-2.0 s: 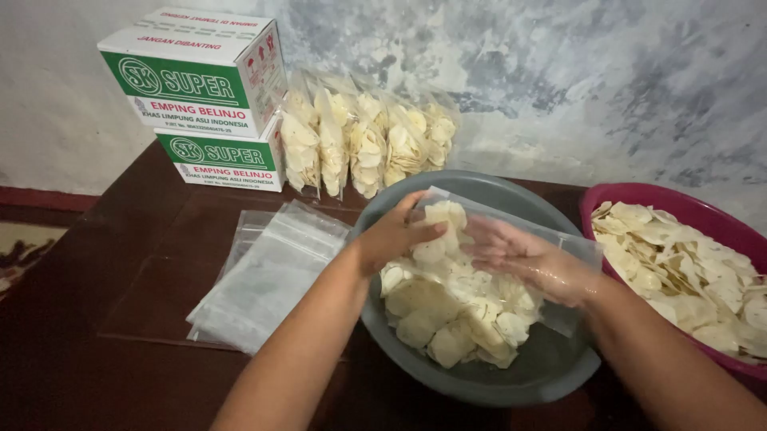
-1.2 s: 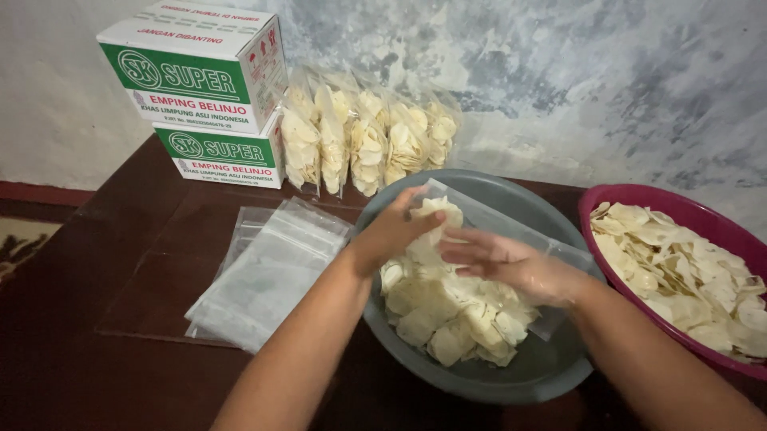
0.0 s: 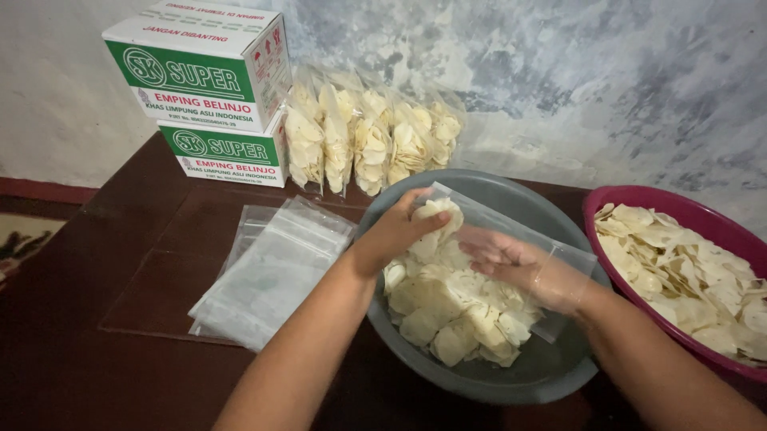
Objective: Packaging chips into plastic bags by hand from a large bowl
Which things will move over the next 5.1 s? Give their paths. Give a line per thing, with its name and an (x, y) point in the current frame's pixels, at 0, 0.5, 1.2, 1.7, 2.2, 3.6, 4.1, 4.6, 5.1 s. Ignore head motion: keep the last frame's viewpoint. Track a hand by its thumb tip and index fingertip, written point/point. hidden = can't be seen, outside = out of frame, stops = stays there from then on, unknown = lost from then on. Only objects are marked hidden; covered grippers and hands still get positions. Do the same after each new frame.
clear plastic zip bag: (501, 256) (498, 251) (502, 259) (503, 257) (508, 247) (481, 200) (485, 202) (467, 192) (461, 192)
handful of pale chips: hidden hidden hidden hidden hidden (509, 257) (533, 168) (453, 206) (451, 203)
left hand: (453, 214)/(435, 192) (454, 211)/(434, 194) (462, 213)/(442, 200) (467, 215)/(445, 197) (468, 294)/(494, 198) (489, 245)/(453, 161) (484, 247)/(459, 168) (481, 227)/(441, 158) (482, 221)/(440, 156)
right hand: (490, 268)/(467, 228) (498, 267)/(482, 217) (482, 265)/(467, 211) (489, 263)/(469, 220) (482, 242)/(464, 245) (509, 252)/(505, 246) (540, 150)/(551, 140) (472, 239)/(476, 228) (450, 259)/(457, 257)

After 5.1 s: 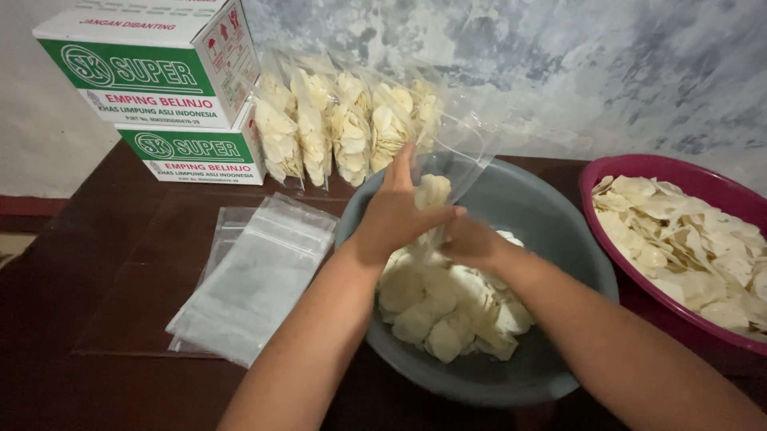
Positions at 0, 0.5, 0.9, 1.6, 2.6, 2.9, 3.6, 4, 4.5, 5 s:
clear plastic zip bag: (441, 180) (457, 179) (470, 190) (439, 171) (469, 191) (468, 197) (436, 170) (443, 167) (448, 173) (453, 178)
handful of pale chips: (431, 192) (434, 206) (437, 217) hidden hidden hidden hidden hidden hidden hidden
handful of pale chips: hidden (535, 139) (494, 175) (428, 181) hidden hidden hidden hidden hidden hidden
handful of pale chips: hidden hidden hidden hidden (569, 120) (509, 158) (425, 178) hidden hidden hidden
left hand: (465, 209)/(416, 142) (460, 238)/(427, 156) (462, 243)/(434, 163) (465, 212)/(411, 138) (460, 244)/(434, 164) (460, 252)/(433, 166) (466, 213)/(407, 133) (472, 215)/(416, 134) (471, 219)/(419, 137) (464, 235)/(425, 152)
right hand: (439, 249)/(447, 245) (537, 131)/(563, 105) (521, 140)/(521, 130) (452, 222)/(456, 225) (574, 122)/(605, 110) (524, 146)/(517, 154) (441, 245)/(452, 223) (425, 256)/(414, 240) (437, 251)/(446, 233) (502, 177)/(518, 140)

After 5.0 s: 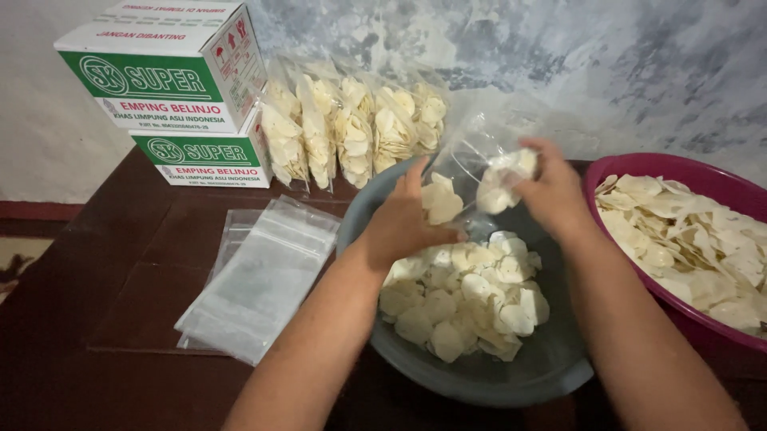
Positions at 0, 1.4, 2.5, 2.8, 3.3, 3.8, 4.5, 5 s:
clear plastic zip bag: (455, 182) (471, 211) (452, 212) (451, 215) (457, 217) (453, 224) stops
handful of pale chips: (506, 180) (478, 205) hidden hidden hidden hidden hidden hidden
left hand: (466, 238)/(428, 157) (460, 258)/(435, 172) (434, 194)/(429, 190) (462, 226)/(451, 197) (451, 249)/(447, 208) (439, 249)/(438, 195) (440, 252)/(432, 180) (447, 239)/(435, 200)
right hand: (505, 181)/(522, 144) (513, 173)/(506, 189) (477, 189)/(457, 198) (465, 219)/(449, 220) (478, 214)/(468, 229) (465, 218)/(447, 229) (467, 212)/(442, 220) (475, 223)/(457, 219)

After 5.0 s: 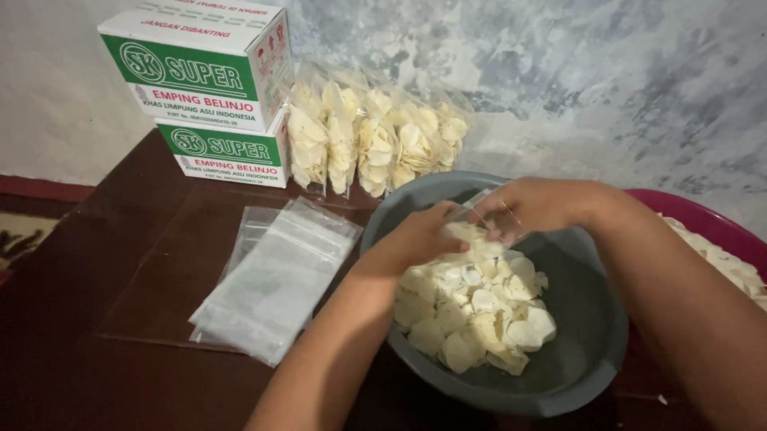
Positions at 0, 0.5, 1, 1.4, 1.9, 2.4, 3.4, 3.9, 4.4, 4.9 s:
clear plastic zip bag: (475, 237) (476, 238) (476, 239) (478, 237) (477, 238) (470, 235) (457, 191) (470, 203) (470, 226) (478, 231)
left hand: (472, 252)/(459, 213) (474, 260)/(462, 213) (463, 263)/(466, 221) (461, 275)/(462, 235) (470, 258)/(465, 225) (471, 254)/(463, 224) (461, 208)/(443, 185) (464, 221)/(451, 207) (471, 249)/(460, 230) (469, 252)/(455, 224)
right hand: (502, 238)/(484, 234) (488, 241)/(468, 237) (483, 238)/(472, 238) (481, 235)/(471, 240) (481, 239)/(473, 239) (482, 224)/(479, 233) (424, 332)/(404, 314) (476, 297)/(468, 266) (494, 276)/(490, 274) (506, 249)/(509, 238)

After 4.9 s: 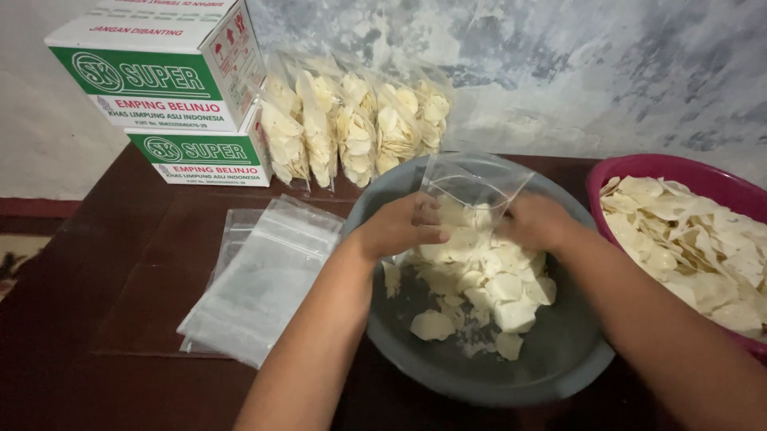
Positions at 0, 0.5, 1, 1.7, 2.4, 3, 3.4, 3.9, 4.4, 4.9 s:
handful of pale chips: hidden (492, 237) (542, 144) hidden hidden hidden hidden hidden hidden hidden
handful of pale chips: hidden hidden hidden hidden hidden (536, 137) (511, 143) (483, 187) hidden hidden
left hand: (453, 238)/(440, 210) (461, 227)/(448, 201) (456, 222)/(452, 197) (456, 206)/(445, 176) (462, 192)/(432, 130) (438, 184)/(455, 147) (438, 180)/(462, 156) (450, 196)/(463, 170) (463, 189)/(438, 167) (465, 188)/(439, 167)
right hand: (497, 230)/(500, 218) (492, 251)/(485, 239) (530, 158)/(535, 133) (518, 165)/(503, 177) (471, 252)/(481, 249) (538, 155)/(538, 140) (510, 162)/(513, 151) (491, 193)/(490, 140) (477, 259)/(480, 229) (488, 251)/(477, 233)

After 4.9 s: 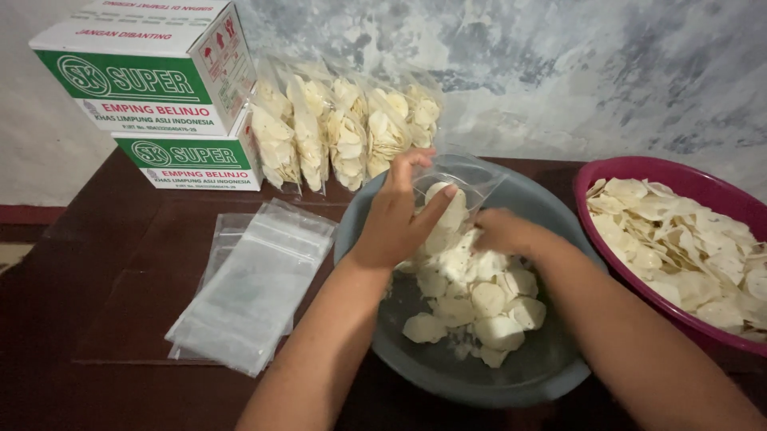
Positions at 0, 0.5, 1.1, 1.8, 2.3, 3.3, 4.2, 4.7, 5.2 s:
clear plastic zip bag: (448, 207) (450, 206) (444, 207) (445, 214) (450, 207) (444, 215) (445, 219) (442, 223) (440, 223)
handful of pale chips: (477, 239) (532, 140) (436, 187) hidden hidden hidden hidden hidden hidden
left hand: (454, 189)/(428, 169) (464, 194)/(433, 170) (455, 197)/(426, 170) (466, 228)/(425, 140) (459, 233)/(422, 156) (453, 234)/(444, 189) (459, 248)/(439, 183) (457, 241)/(432, 171) (458, 249)/(442, 186)
right hand: (479, 251)/(468, 234) (540, 125)/(559, 111) (456, 183)/(445, 163) (434, 177)/(436, 196) (469, 160)/(468, 170) (462, 200)/(460, 189) (451, 198)/(461, 187) (449, 195)/(437, 208) (411, 198)/(432, 218)

